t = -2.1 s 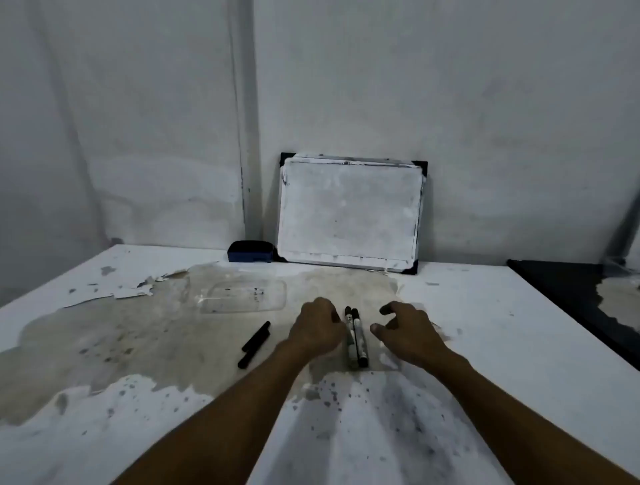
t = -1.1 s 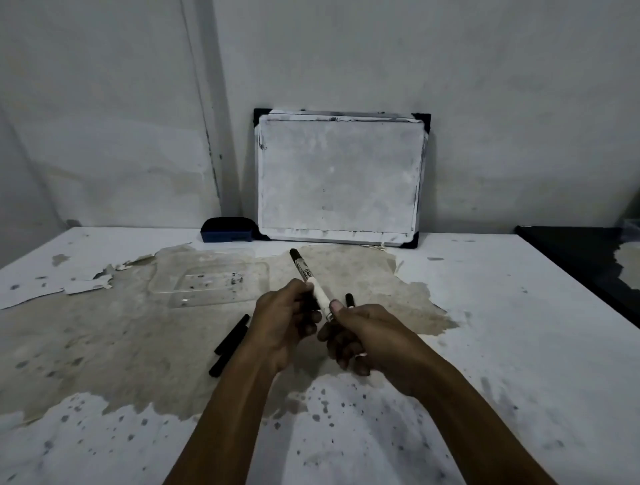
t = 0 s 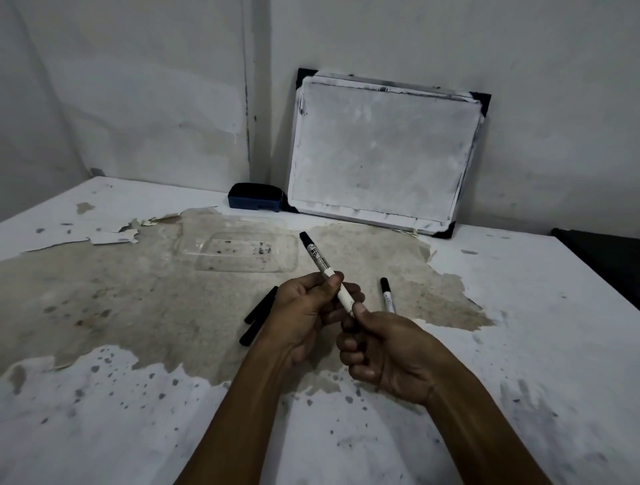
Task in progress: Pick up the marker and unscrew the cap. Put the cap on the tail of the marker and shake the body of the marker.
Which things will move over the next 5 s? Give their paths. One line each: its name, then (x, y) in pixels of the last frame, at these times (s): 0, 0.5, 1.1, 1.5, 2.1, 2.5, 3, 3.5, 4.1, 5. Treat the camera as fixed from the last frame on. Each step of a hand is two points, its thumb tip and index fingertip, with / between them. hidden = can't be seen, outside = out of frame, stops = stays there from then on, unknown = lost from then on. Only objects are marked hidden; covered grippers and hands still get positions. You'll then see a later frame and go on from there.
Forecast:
cream marker with dark label and black cap: (328, 273) (331, 276) (320, 271) (331, 277) (306, 270) (318, 263) (308, 269) (321, 251) (327, 282) (314, 264)
small ink-stained whitish end cap: hidden (358, 316) (382, 326) (425, 330) (420, 336) (416, 340) (412, 346) stops
left hand: (340, 278)/(347, 279) (343, 277)/(349, 277) (338, 283)/(339, 284) (347, 297)/(342, 299) (334, 274)/(311, 262) (345, 269)/(322, 264) (323, 266)/(324, 277) (345, 263)/(339, 264) (345, 291)/(341, 296) (345, 273)/(349, 281)
right hand: (353, 303)/(351, 326) (359, 291)/(343, 331) (374, 325)/(383, 327) (418, 326)/(424, 350) (413, 329)/(422, 353) (419, 324)/(423, 351) (426, 322)/(426, 348) (429, 319)/(426, 341) (424, 321)/(422, 334) (397, 333)/(412, 330)

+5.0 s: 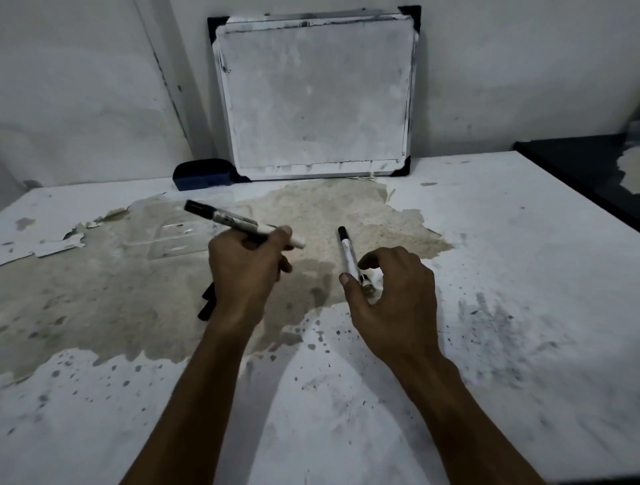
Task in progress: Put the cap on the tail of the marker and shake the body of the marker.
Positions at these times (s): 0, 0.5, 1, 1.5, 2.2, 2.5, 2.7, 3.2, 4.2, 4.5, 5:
cream marker with dark label and black cap: (245, 224) (268, 238) (282, 248) (295, 245) (296, 240) (292, 241) (295, 228) (308, 231) (305, 234) (304, 235) (306, 228)
black ink core: hidden hidden hidden hidden hidden (323, 270) (331, 255) (348, 256) (346, 256) (352, 255) (359, 258)
left hand: (283, 227)/(288, 234) (291, 226)/(298, 249) (304, 257)/(299, 270) (313, 252)/(316, 266) (316, 252)/(314, 265) (312, 247)/(310, 262) (315, 229)/(317, 247) (327, 232)/(332, 250) (323, 234)/(328, 251) (325, 234)/(331, 250) (329, 230)/(334, 247)
right hand: (344, 274)/(361, 269) (327, 278)/(340, 261) (352, 263)/(360, 256) (359, 262)/(364, 256) (357, 268)/(361, 262) (344, 274)/(354, 259) (336, 273)/(353, 252) (351, 260)/(359, 246) (349, 260)/(356, 247) (357, 258)/(360, 247) (359, 259)/(362, 256)

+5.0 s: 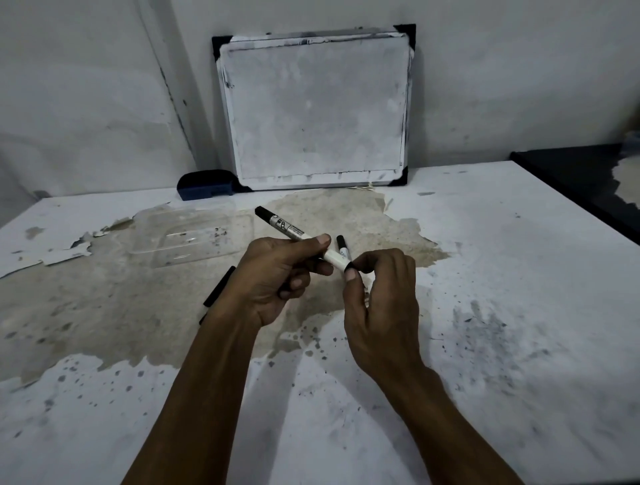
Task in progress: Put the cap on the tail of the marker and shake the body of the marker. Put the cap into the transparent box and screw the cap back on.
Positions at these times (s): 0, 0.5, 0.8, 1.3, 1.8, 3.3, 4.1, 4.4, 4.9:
cream marker with dark label and black cap: (303, 238) (254, 231) (195, 226) (67, 263) (72, 268) (116, 259) (98, 264) (115, 264) (178, 261)
black ink core: (351, 267) (319, 262) (276, 249) (179, 225) (195, 240) stops
black ink core: (203, 319) (203, 319) (203, 319) (203, 319) (203, 319) (172, 231) (136, 228) hidden hidden
left hand: (326, 240)/(330, 256) (279, 230)/(280, 244) (223, 223)/(228, 236) (99, 251)/(100, 255) (102, 253)/(102, 258) (135, 245)/(147, 252) (123, 243)/(114, 252) (135, 245)/(150, 244) (213, 257)/(214, 259)
right hand: (353, 268)/(357, 265) (324, 269)/(341, 248) (277, 252)/(283, 248) (190, 220)/(197, 218) (188, 233)/(191, 224) (186, 231)/(186, 224) (141, 242)/(166, 206) (132, 262)/(133, 233) (290, 281)/(292, 270)

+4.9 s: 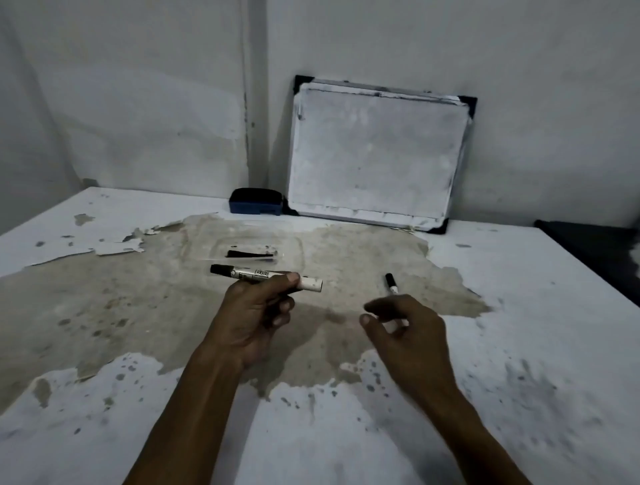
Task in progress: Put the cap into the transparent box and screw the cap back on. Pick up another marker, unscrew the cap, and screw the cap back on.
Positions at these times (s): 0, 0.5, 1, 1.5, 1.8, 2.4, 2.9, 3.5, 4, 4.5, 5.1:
cream marker with dark label and black cap: (266, 277) (339, 289) (350, 295) (351, 298) (356, 298) (375, 297) (363, 307) (350, 321) (341, 334) (332, 348) (332, 348)
white marker with barcode and black cap: (393, 287) (393, 287) (393, 287) (393, 287) (393, 287) (393, 287) (393, 287) (391, 302) (364, 292) (355, 288) (353, 297)
small ink-stained whitish end cap: (416, 331) (431, 333) (438, 311) (430, 319) (427, 323) (412, 342) (383, 351) hidden hidden hidden (330, 373)
small black end cap: (409, 337) (409, 337) hidden hidden hidden hidden hidden hidden (411, 353) (404, 352) (397, 352)
left hand: (299, 279)/(298, 281) (368, 290)/(377, 300) (383, 293)/(388, 302) (382, 295)/(387, 306) (387, 301)/(390, 311) (395, 303)/(399, 322) (377, 309)/(374, 335) (374, 336)/(342, 335) (365, 288)/(378, 283) (364, 286)/(375, 289) (358, 292)/(367, 295)
right hand: (363, 314)/(365, 303) (412, 339)/(414, 320) (420, 324)/(421, 302) (417, 331)/(411, 305) (412, 331)/(415, 313) (396, 345)/(396, 302) (390, 351)/(386, 323) (403, 321)/(422, 345) (401, 331)/(387, 367) (389, 333)/(376, 367) (392, 328)/(367, 369)

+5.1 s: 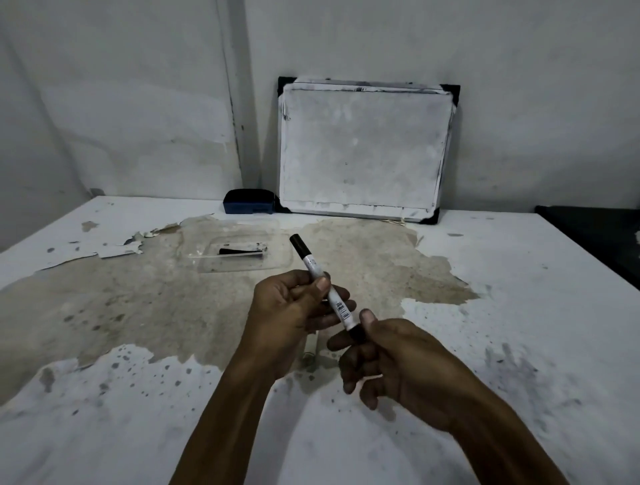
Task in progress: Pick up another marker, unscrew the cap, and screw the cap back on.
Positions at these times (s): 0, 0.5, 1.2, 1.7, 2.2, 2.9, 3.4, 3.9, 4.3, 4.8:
white marker with barcode and black cap: (326, 286) (323, 283) (256, 295) (210, 293) (104, 285) (120, 272) (147, 279) (188, 279) (228, 281) (255, 288)
small black end cap: (358, 334) (370, 339) (384, 345) (356, 370) (356, 370) (356, 370) (356, 370) (356, 370) (356, 370) (344, 341)
black ink core: hidden hidden (292, 338) (272, 327) (232, 262) (246, 249) stops
black ink core: (261, 298) (261, 298) (261, 298) (261, 298) (261, 298) (261, 298) (259, 299) (257, 280) (251, 256) hidden
left hand: (327, 280)/(335, 282) (322, 279)/(331, 282) (269, 295)/(265, 300) (223, 285)/(231, 295) (118, 274)/(129, 283) (129, 263)/(139, 269) (153, 270)/(169, 276) (196, 269)/(217, 276) (228, 276)/(240, 274) (251, 284)/(264, 285)
right hand: (357, 312)/(333, 351) (350, 327)/(341, 343) (365, 345)/(378, 323) (267, 333)/(278, 318) (236, 271)/(240, 267) (256, 238)/(252, 232) (266, 298)/(256, 292) (256, 286)/(254, 278) (245, 280)/(256, 233) (343, 389)/(366, 366)

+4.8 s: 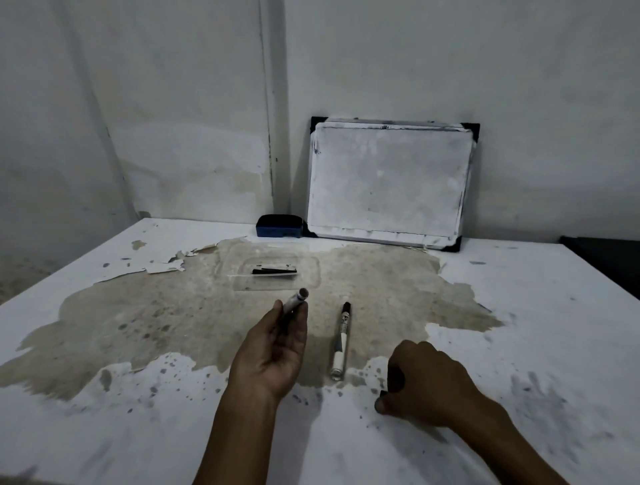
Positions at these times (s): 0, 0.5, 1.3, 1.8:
white marker with barcode and black cap: (292, 305) (314, 321) (330, 311) (381, 329)
small black end cap: (373, 357) (361, 326) (376, 359) (384, 377)
left hand: (287, 302)/(299, 303) (321, 310)/(341, 324) (337, 310)/(345, 313) (347, 312)/(333, 317)
right hand: (370, 405)/(392, 384) (357, 333)/(359, 313) (366, 348)/(382, 339) (371, 358)/(380, 369)

